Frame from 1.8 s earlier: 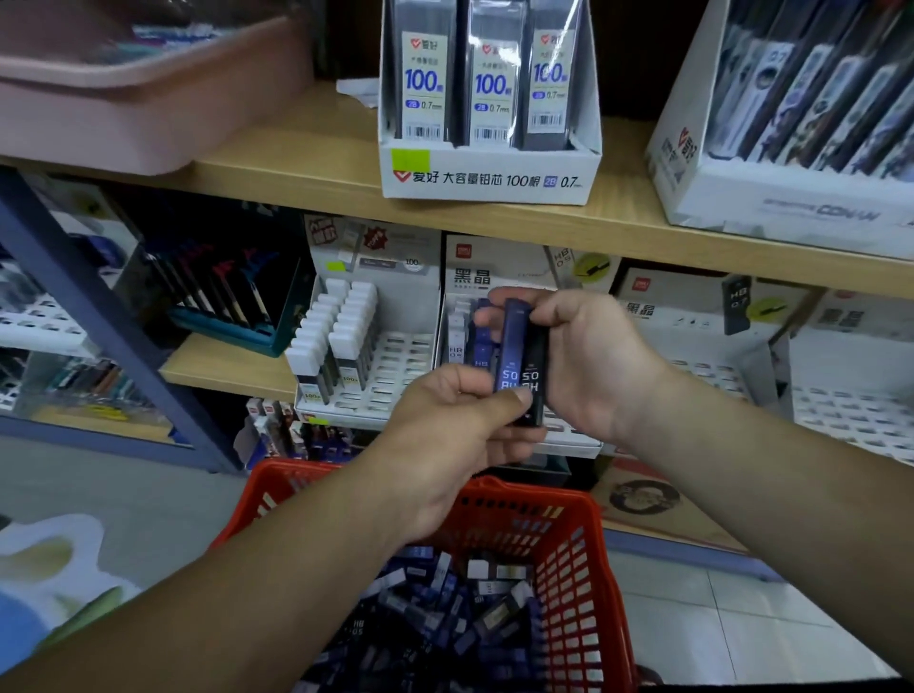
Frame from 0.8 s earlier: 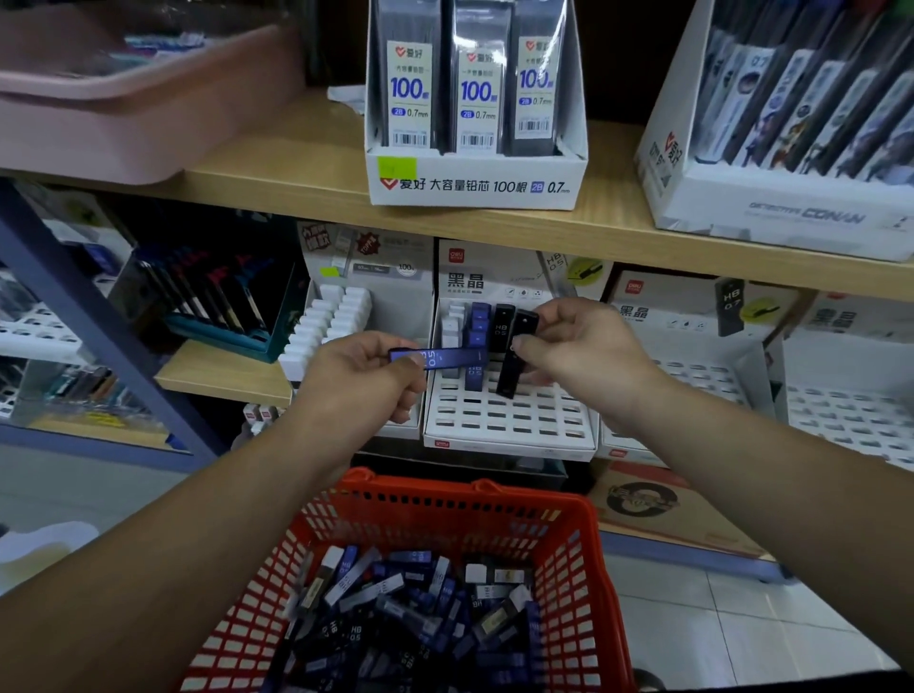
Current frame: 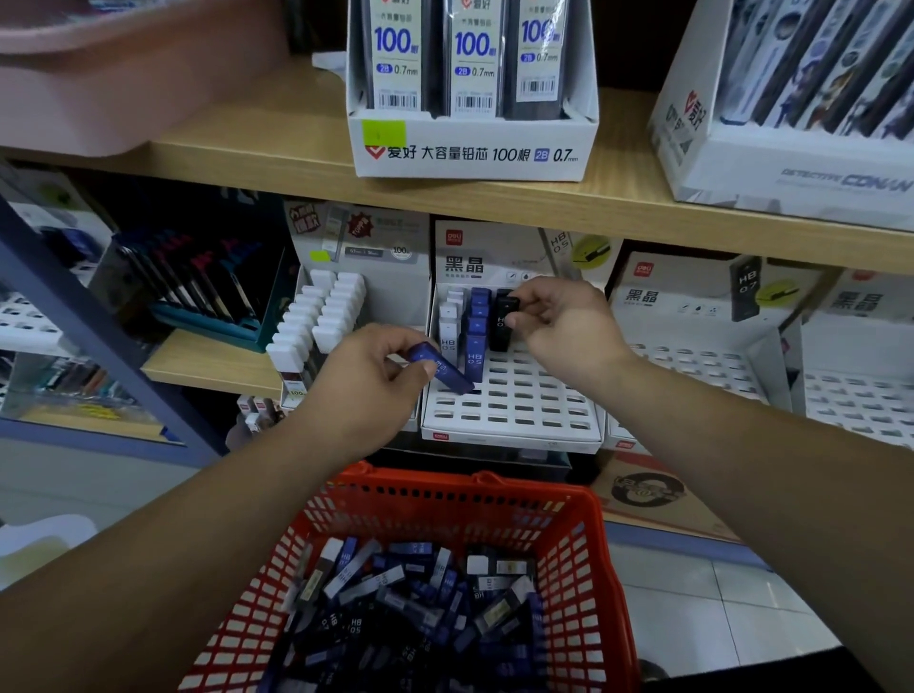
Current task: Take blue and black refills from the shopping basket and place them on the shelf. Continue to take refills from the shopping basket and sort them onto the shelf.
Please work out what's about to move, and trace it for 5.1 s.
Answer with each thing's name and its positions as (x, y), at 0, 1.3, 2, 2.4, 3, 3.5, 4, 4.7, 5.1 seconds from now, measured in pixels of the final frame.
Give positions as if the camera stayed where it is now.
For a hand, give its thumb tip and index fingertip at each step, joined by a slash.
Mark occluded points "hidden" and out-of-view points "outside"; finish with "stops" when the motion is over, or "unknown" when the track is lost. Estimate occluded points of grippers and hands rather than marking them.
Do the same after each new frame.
blue lead refill case: (440, 367) (474, 365) (474, 353) stops
bunch of blue lead refill cases: hidden hidden hidden hidden hidden hidden (479, 584) (511, 605) (498, 618)
left hand: (427, 357)/(438, 356) (467, 363)/(481, 346) (452, 423)/(437, 387) (417, 549)/(411, 525) (355, 692)/(352, 673) outside/(365, 683) (377, 665)/(376, 656) (399, 660)/(389, 604) (401, 669)/(391, 612)
right hand: (516, 320)/(506, 310) (510, 352)/(522, 292) (473, 430)/(494, 368) (453, 534)/(477, 510) outside/(471, 591) (453, 659)/(465, 584) (465, 586)/(464, 587) (486, 584)/(488, 576) (469, 601)/(466, 585)

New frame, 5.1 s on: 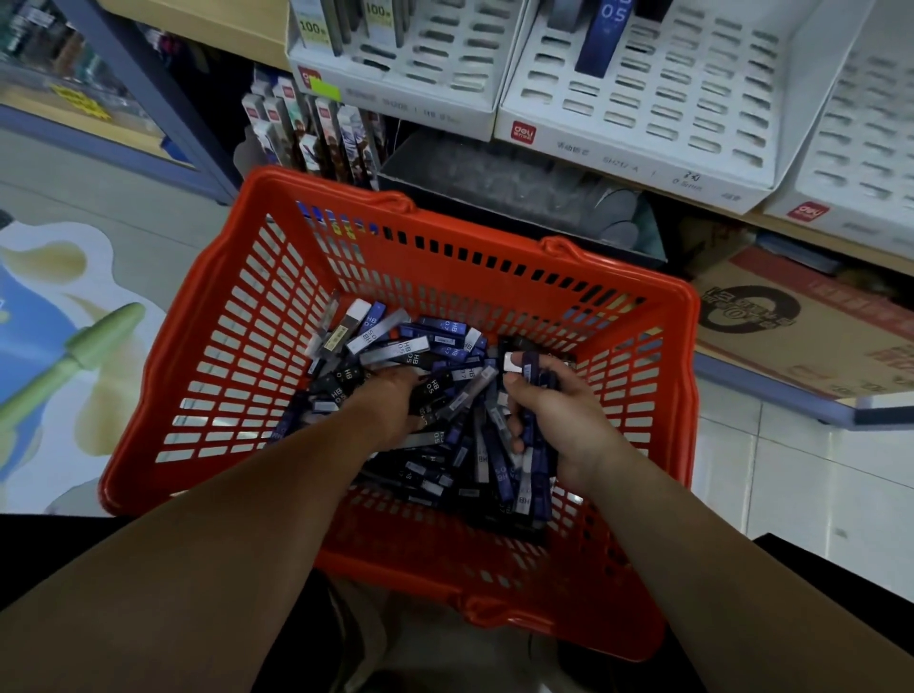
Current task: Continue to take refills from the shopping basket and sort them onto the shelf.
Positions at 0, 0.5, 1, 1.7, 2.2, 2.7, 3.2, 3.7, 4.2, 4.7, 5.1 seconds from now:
black lead refill case: (426, 390) (432, 342) (514, 188) (650, 40) outside outside outside outside hidden hidden hidden
blue lead refill case: hidden hidden (590, 213) (570, 55) outside outside (574, 48) outside outside outside outside
grey lead refill case: hidden hidden hidden hidden outside outside (548, 37) outside outside outside outside
white-capped lead refill case: (514, 372) (576, 353) (794, 287) (784, 180) (877, 139) hidden hidden hidden (843, 37) hidden hidden
blue lead refill case: hidden hidden (854, 378) (831, 262) (900, 217) hidden hidden hidden (883, 97) outside (892, 95)
bunch of blue lead refill cases: (534, 400) (532, 358) (736, 119) (794, 30) outside outside outside outside outside outside outside
left hand: (420, 426)/(415, 379) (446, 385)/(434, 346) (560, 272)/(525, 273) (707, 164)/(708, 152) (616, 6)/(584, 37) (677, 34)/(663, 26) (597, 95)/(583, 83) (647, 20)/(596, 34) outside outside (589, 18)/(612, 1)
right hand: (506, 379)/(505, 364) (494, 352)/(494, 342) (574, 7)/(577, 48) outside outside outside outside outside outside outside outside

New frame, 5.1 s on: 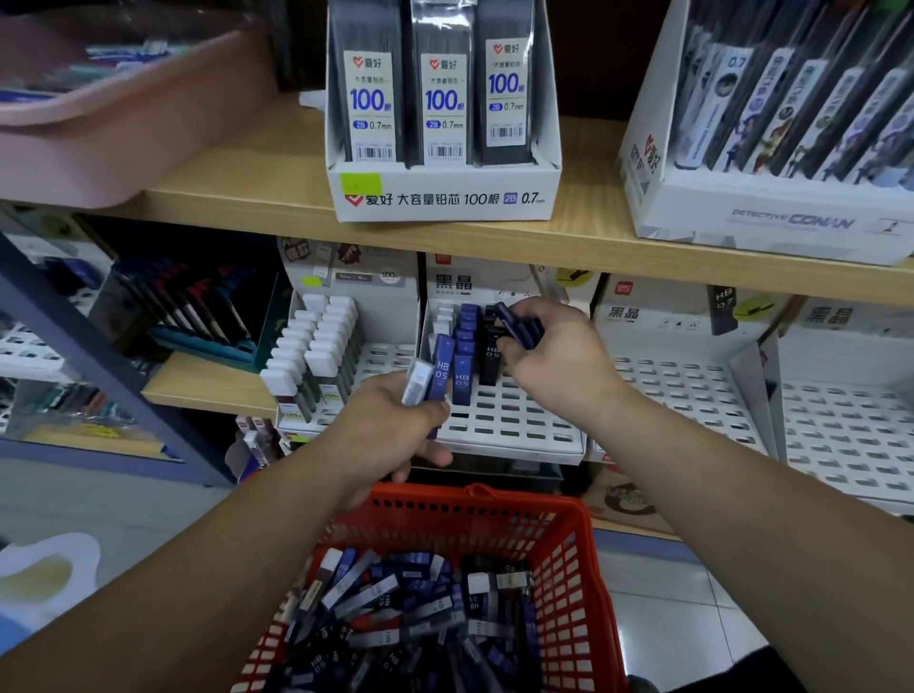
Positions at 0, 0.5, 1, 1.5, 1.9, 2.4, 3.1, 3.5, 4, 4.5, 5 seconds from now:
blue lead refill case: (440, 374) (460, 370) (465, 374) (462, 387) (462, 387) (458, 394) stops
grey lead refill case: (416, 386) (405, 383) (386, 382) (417, 388) (421, 388) (443, 370) (439, 356) (436, 366) stops
black HB 0.7 lead refill case: hidden hidden hidden hidden hidden hidden (367, 420) (386, 389) (391, 388) (397, 388) (534, 390)
blue lead refill case: (591, 428) (569, 430) hidden hidden hidden hidden hidden hidden hidden hidden (663, 447)
bunch of blue lead refill cases: (518, 327) (518, 316) (508, 333) (490, 350) (486, 356) (493, 332) (463, 323) (451, 329) (460, 320) (445, 332) (597, 343)
left hand: (443, 402)/(454, 389) (441, 395)/(440, 384) (417, 380)/(410, 394) (413, 375)/(427, 379) (422, 395)/(421, 397) (432, 397)/(431, 381) (360, 365)/(373, 388) (399, 393)/(391, 351) (404, 412)/(403, 379) (402, 417)/(410, 377) (529, 413)/(519, 384)
right hand: (503, 338)/(500, 324) (480, 312)/(487, 313) (479, 344)/(479, 335) (467, 363)/(467, 347) (465, 372)/(464, 358) (465, 341)/(467, 335) (445, 336)/(443, 322) (436, 345)/(431, 330) (440, 332)/(441, 325) (427, 344)/(423, 333) (540, 336)/(550, 337)

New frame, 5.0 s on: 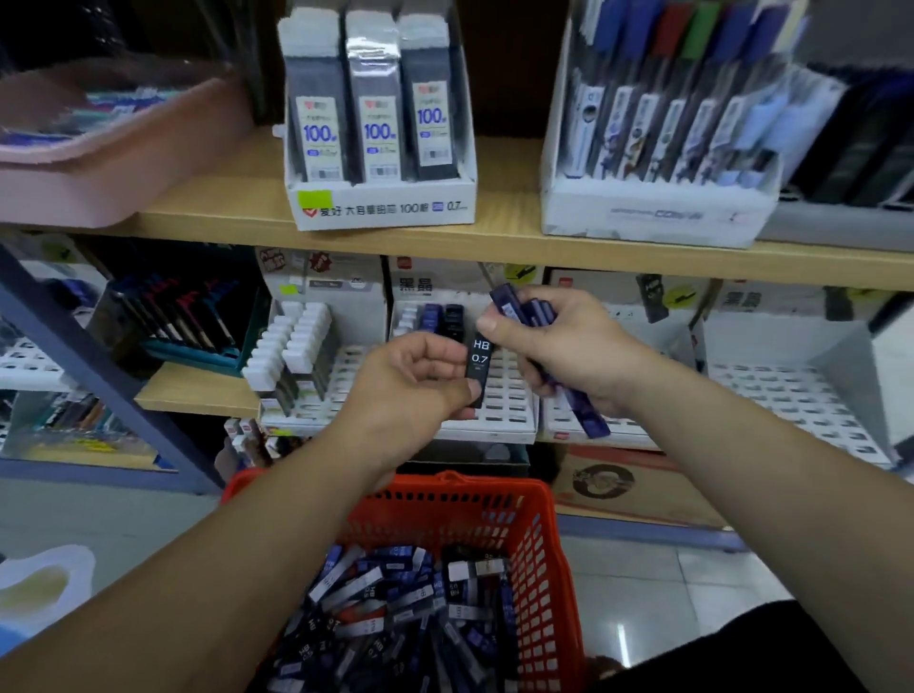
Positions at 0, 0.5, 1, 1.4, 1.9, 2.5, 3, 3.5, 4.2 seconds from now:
black HB 0.7 lead refill case: (478, 369) (602, 330) (574, 331) (567, 340) (556, 347) hidden hidden hidden (558, 342)
white-capped lead refill case: hidden hidden hidden hidden hidden (572, 385) (491, 398) (412, 392) (305, 402)
blue lead refill case: (586, 410) hidden hidden hidden hidden (584, 402) (484, 430) (401, 379) (249, 339)
bunch of blue lead refill cases: (528, 326) (642, 309) (600, 316) (590, 321) (566, 332) (587, 337) (514, 353) (490, 325) (365, 389)
left hand: (477, 390)/(468, 365) (566, 399)/(554, 380) (563, 412)/(556, 399) (582, 438)/(568, 413) (575, 449)/(564, 421) (594, 434)/(568, 401) (487, 393)/(515, 406) (380, 392)/(392, 417) (263, 343)/(274, 379)
right hand: (480, 321)/(490, 323) (614, 321)/(618, 308) (584, 325)/(579, 309) (574, 333)/(566, 312) (558, 342)/(551, 329) (558, 302)/(561, 302) (485, 310)/(484, 310) (454, 331)/(454, 325) (321, 421)/(336, 421)

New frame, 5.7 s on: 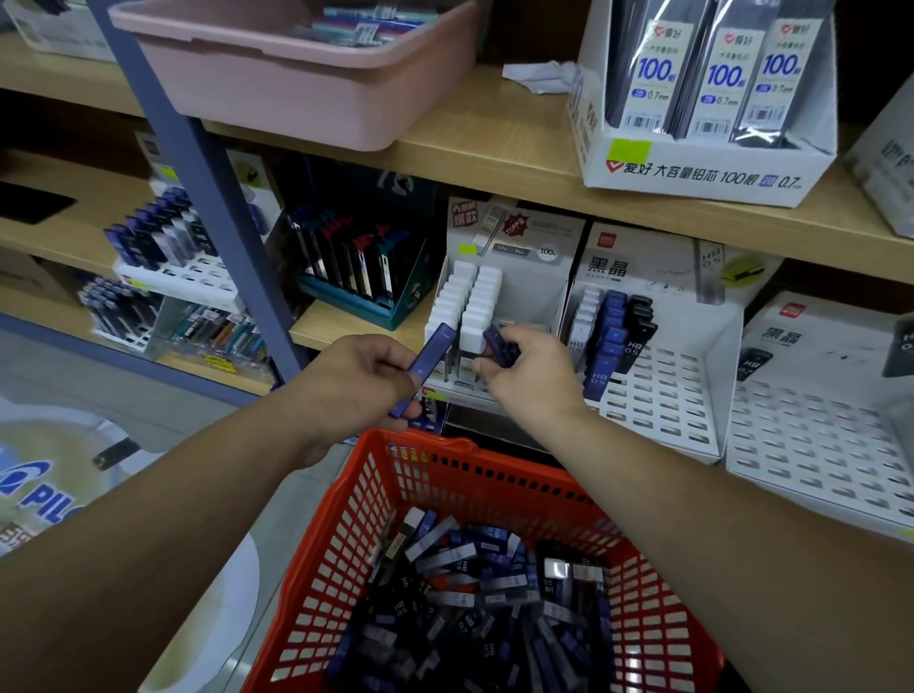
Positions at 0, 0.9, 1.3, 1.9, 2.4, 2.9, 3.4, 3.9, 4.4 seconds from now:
blue lead refill case: (423, 367) (576, 376) (760, 412) (819, 367) (793, 367) (806, 359) (821, 350) stops
blue lead refill case: hidden hidden hidden hidden hidden hidden hidden (796, 404) (823, 419)
bunch of blue lead refill cases: (500, 347) (651, 379) (840, 376) (870, 355) (835, 352) (867, 389) (769, 387) (728, 371) (738, 374)
left hand: (415, 375)/(420, 377) (545, 339)/(547, 340) (714, 373)/(717, 378) (750, 462)/(748, 442) (732, 441)/(744, 431) (868, 453)/(802, 420) (767, 418)/(773, 424) (720, 384)/(741, 390) (730, 384)/(746, 391)
right hand: (475, 357)/(485, 358) (592, 405)/(605, 396) (773, 388)/(795, 386) (829, 364)/(845, 346) (816, 359)/(811, 335) (853, 312)/(849, 352) (764, 326)/(721, 339) (787, 361)/(759, 353) (813, 352)/(769, 367)

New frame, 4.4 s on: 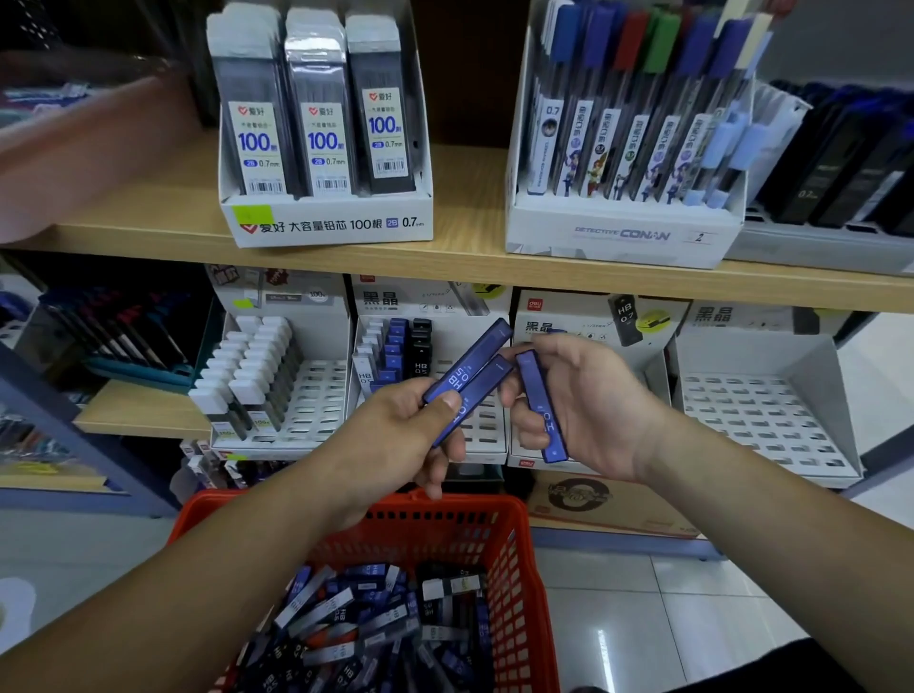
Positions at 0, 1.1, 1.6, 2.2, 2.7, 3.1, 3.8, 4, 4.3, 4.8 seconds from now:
blue lead refill case: (557, 341) (557, 341) (557, 341) (553, 343) (558, 344) (570, 359) (456, 369) (420, 374) (407, 373) (375, 403)
blue lead refill case: (541, 406) (579, 355) (569, 349) (578, 341) (586, 328) (613, 334) (512, 330) (461, 340) (451, 336) (410, 375)
bunch of blue lead refill cases: (466, 381) (493, 376) (482, 376) (518, 419) (519, 423) (517, 413) (405, 441) (362, 457) (333, 476) (321, 460)
left hand: (456, 393)/(479, 395) (481, 382)/(488, 395) (471, 383)/(481, 390) (501, 426)/(500, 449) (502, 429)/(502, 452) (502, 423)/(508, 444) (388, 446)/(394, 476) (344, 456)/(342, 479) (318, 477)/(313, 496) (306, 462)/(313, 481)
right hand: (525, 349)/(495, 369) (586, 359)/(590, 337) (579, 351)/(575, 329) (546, 343)/(553, 325) (565, 327)/(559, 326) (584, 329)/(584, 326) (470, 345)/(481, 336) (434, 348)/(433, 342) (423, 344)/(422, 334) (387, 387)/(385, 380)

